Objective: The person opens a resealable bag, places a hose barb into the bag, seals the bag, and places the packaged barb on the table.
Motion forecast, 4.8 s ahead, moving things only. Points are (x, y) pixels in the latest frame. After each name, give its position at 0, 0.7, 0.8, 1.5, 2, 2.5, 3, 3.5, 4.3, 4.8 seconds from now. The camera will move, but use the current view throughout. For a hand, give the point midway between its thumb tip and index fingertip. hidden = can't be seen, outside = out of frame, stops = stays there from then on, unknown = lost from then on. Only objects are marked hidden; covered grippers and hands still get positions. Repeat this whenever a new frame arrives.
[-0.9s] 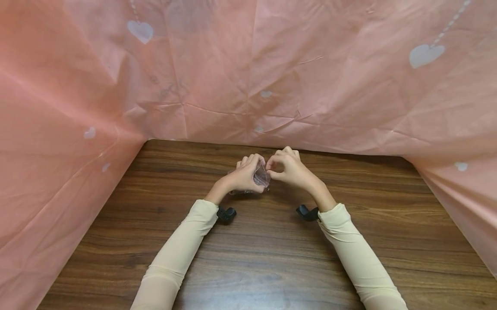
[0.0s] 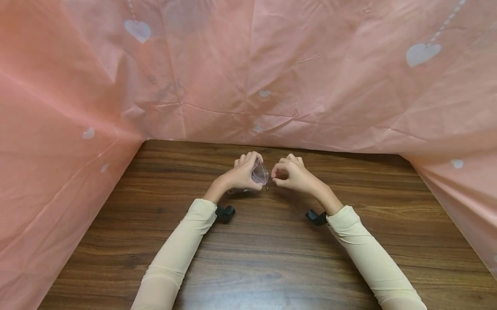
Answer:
right hand: (278, 181) (277, 192) (277, 192) (274, 192) (274, 193) (273, 193) (272, 195) (273, 196) (278, 196) (283, 195)

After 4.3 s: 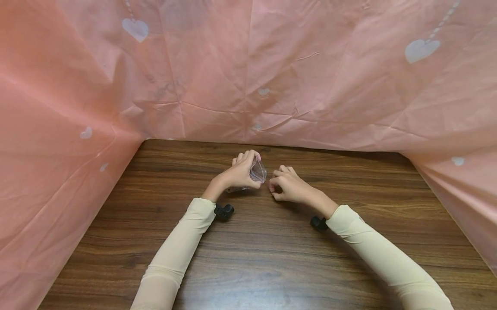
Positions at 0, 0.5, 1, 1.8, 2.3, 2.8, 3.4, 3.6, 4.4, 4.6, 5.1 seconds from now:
small metal hose barb: (272, 192) (275, 191) (277, 186) (278, 174) (277, 169) (277, 165) (274, 163) (272, 164) (265, 168) stops
right hand: (278, 195) (283, 194) (284, 189) (283, 176) (283, 170) (283, 166) (280, 165) (277, 166) (270, 170) stops

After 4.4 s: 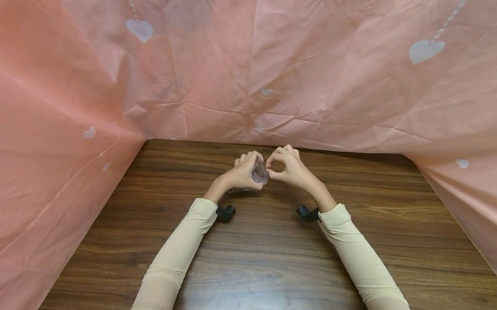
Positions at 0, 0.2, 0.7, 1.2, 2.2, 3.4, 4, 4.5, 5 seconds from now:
left hand: (267, 174) (267, 174) (267, 174) (267, 174) (268, 175) (266, 170) (264, 165) stops

